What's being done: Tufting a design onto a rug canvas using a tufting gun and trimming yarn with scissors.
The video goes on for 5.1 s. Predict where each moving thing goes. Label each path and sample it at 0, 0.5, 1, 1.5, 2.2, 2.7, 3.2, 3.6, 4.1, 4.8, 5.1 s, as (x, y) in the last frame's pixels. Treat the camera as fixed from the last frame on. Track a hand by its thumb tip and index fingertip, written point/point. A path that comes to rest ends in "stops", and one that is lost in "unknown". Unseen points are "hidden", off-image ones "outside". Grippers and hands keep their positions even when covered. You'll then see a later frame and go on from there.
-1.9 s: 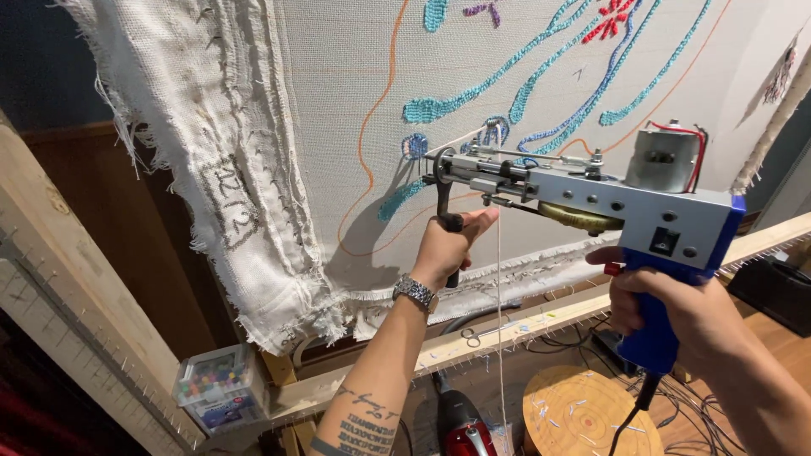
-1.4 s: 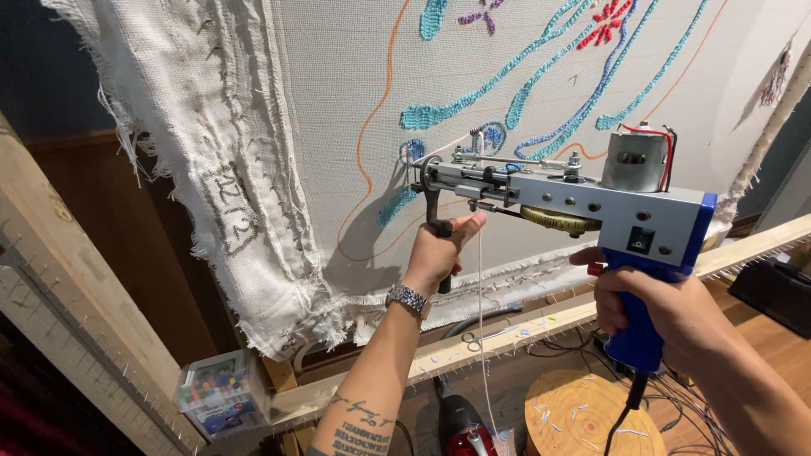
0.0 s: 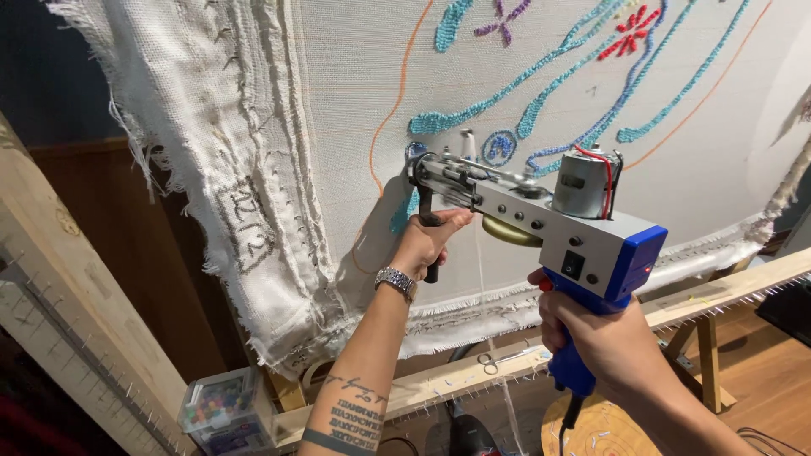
blue and silver tufting gun: (553, 228) (572, 227) (650, 241) (693, 244) (683, 247) (684, 245) (652, 233) (636, 224) (652, 228) (616, 220) (575, 227)
pale pink yarn strand: (485, 304) (501, 308) (510, 331) (529, 337) (526, 343) (524, 341) (514, 334) (509, 332) (509, 329) (502, 320) (491, 315)
left hand: (467, 214)/(470, 217) (476, 215)/(483, 213) (515, 240)/(529, 241) (544, 253)/(547, 256) (534, 248)/(550, 251) (538, 259)/(547, 264) (530, 249)/(535, 259) (521, 238)/(527, 249) (520, 242)/(530, 246) (511, 231)/(516, 233) (492, 221)/(496, 225)
right hand: (543, 301)/(535, 283) (561, 304)/(545, 276) (648, 327)/(612, 297) (690, 329)/(652, 299) (688, 332)/(643, 310) (690, 327)/(643, 297) (656, 315)/(619, 285) (641, 306)/(607, 276) (655, 307)/(618, 279) (618, 298)/(595, 272) (579, 306)/(559, 273)

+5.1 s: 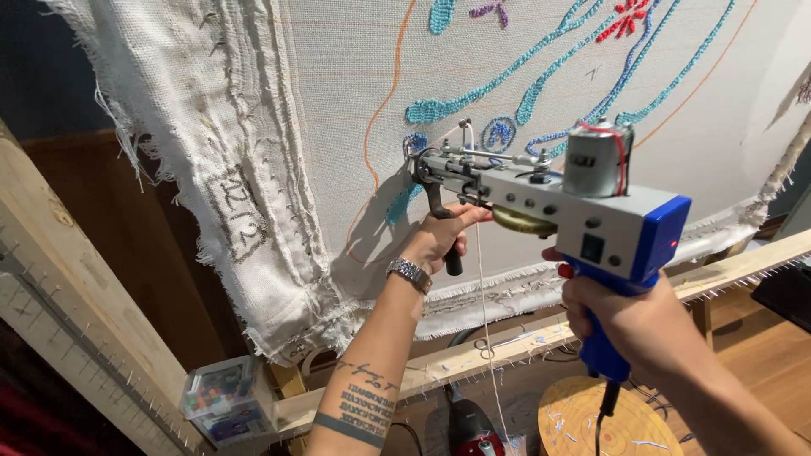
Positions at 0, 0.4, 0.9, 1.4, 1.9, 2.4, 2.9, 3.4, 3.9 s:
blue and silver tufting gun: (565, 215) (556, 218) (565, 211) (625, 216) (678, 214) (692, 220) (696, 230) (704, 237) (710, 244)
pale pink yarn strand: (484, 304) (496, 301) (524, 294) (506, 315) (524, 317) (524, 310) (549, 302) (557, 311) (565, 312)
small pale yarn scrap: hidden hidden hidden hidden hidden hidden hidden (417, 161) (402, 171)
left hand: (485, 211)/(489, 216) (470, 207)/(474, 211) (473, 200)/(474, 200) (501, 221)/(518, 221) (532, 230)/(535, 235) (534, 224)/(529, 230) (529, 213)/(524, 211) (417, 171)/(415, 160) (395, 177)/(395, 176)
right hand: (569, 292)/(549, 261) (545, 289)/(538, 274) (554, 283)/(541, 263) (626, 291)/(596, 261) (674, 293)/(626, 255) (677, 300)/(634, 261) (681, 304)/(638, 265) (691, 311)/(651, 276) (697, 317)/(656, 282)

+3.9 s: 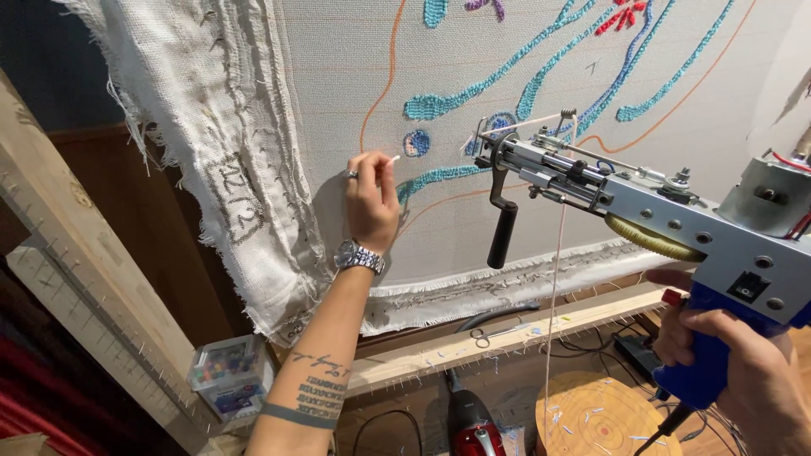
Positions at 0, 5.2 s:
blue and silver tufting gun: (703, 238) (742, 206)
pale pink yarn strand: (553, 304) (665, 312)
left hand: (387, 164)/(388, 163) (599, 216)/(601, 248)

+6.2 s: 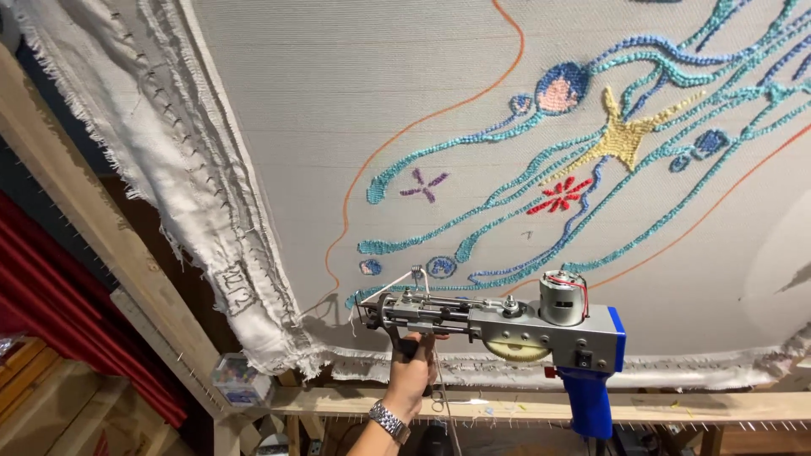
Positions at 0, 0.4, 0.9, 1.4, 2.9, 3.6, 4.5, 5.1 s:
blue and silver tufting gun: (539, 337) (532, 323) (505, 364) outside outside (402, 401) (403, 394) (411, 405)
pale pink yarn strand: (445, 399) (435, 393) (404, 455) outside outside (356, 432) stops
left hand: (430, 338)/(436, 348) (421, 328)/(431, 333) (395, 361)/(410, 357) (399, 423)/(405, 422) (394, 401)/(410, 396) (353, 341)/(337, 367) (359, 333)/(343, 353) (360, 339)/(332, 361)
right hand: (671, 429)/(664, 415) (645, 411)/(635, 397) (541, 436)/(523, 426) outside outside outside/(377, 442) (371, 444)/(377, 433) (385, 455)/(387, 440)

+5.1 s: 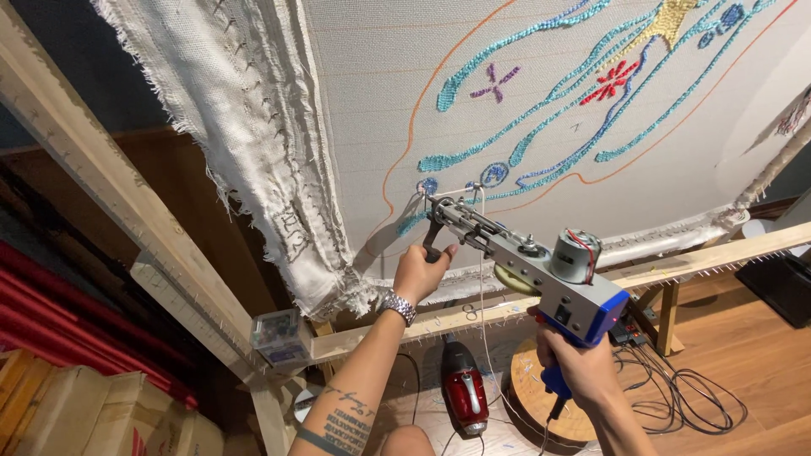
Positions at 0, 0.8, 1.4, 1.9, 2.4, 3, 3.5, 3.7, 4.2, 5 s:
blue and silver tufting gun: (545, 281) (539, 275) (497, 268) (496, 265) (494, 259) (549, 285) (574, 297) (581, 299) (614, 308) (669, 323)
pale pink yarn strand: (483, 323) (485, 319) (477, 308) (476, 304) (474, 298) (506, 320) (517, 328) (516, 329) (511, 334) (542, 366)
left hand: (457, 245)/(435, 273) (452, 242)/(441, 266) (427, 227)/(410, 245) (408, 213)/(390, 218) (408, 206)/(389, 215) (475, 247)/(474, 242) (505, 271)/(508, 268) (510, 271)/(519, 269) (514, 277)/(513, 282) (540, 304)/(557, 301)
right hand: (541, 328)/(532, 318) (536, 320)/(525, 308) (487, 316)/(512, 306) (482, 308)/(490, 313) (480, 299)/(484, 308) (543, 332)/(541, 329) (570, 347)/(572, 339) (574, 344)/(567, 323) (613, 359)/(596, 351) (664, 380)/(659, 380)

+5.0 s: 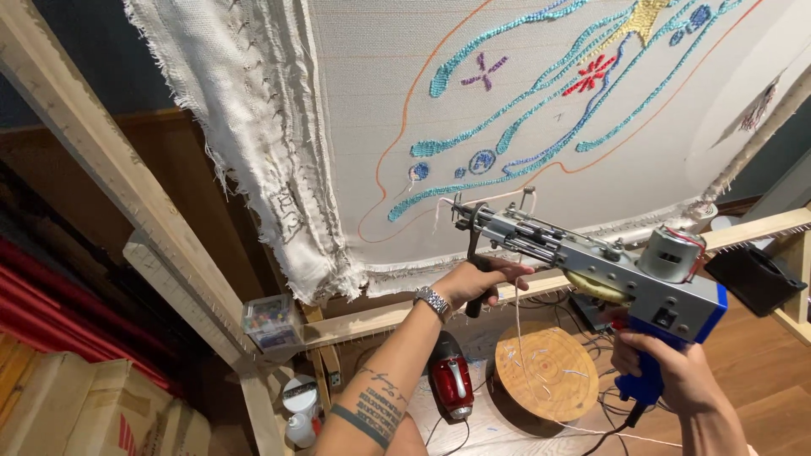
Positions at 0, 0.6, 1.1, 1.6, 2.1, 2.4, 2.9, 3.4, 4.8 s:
blue and silver tufting gun: (627, 286) (611, 278) (467, 204) (483, 239) (491, 252) (521, 245) (561, 279) (578, 289) (605, 290)
pale pink yarn strand: (518, 329) (517, 328) (541, 335) (706, 134) (439, 343) (440, 338) (454, 350) (461, 357) (464, 355)
left hand: (516, 274)/(532, 271) (507, 267)/(523, 266) (399, 242)/(411, 236) (416, 260)/(423, 260) (418, 266)/(426, 264) (436, 270)/(445, 262) (469, 296)/(473, 294) (473, 297)/(486, 296) (475, 299)/(500, 298)
right hand: (622, 336)/(619, 337) (719, 316)/(629, 315) (676, 441)/(691, 445) (734, 83)/(696, 79) (593, 280)/(560, 258) (553, 293)/(545, 295) (571, 316)/(578, 338) (589, 327)/(598, 345) (612, 330)/(606, 340)

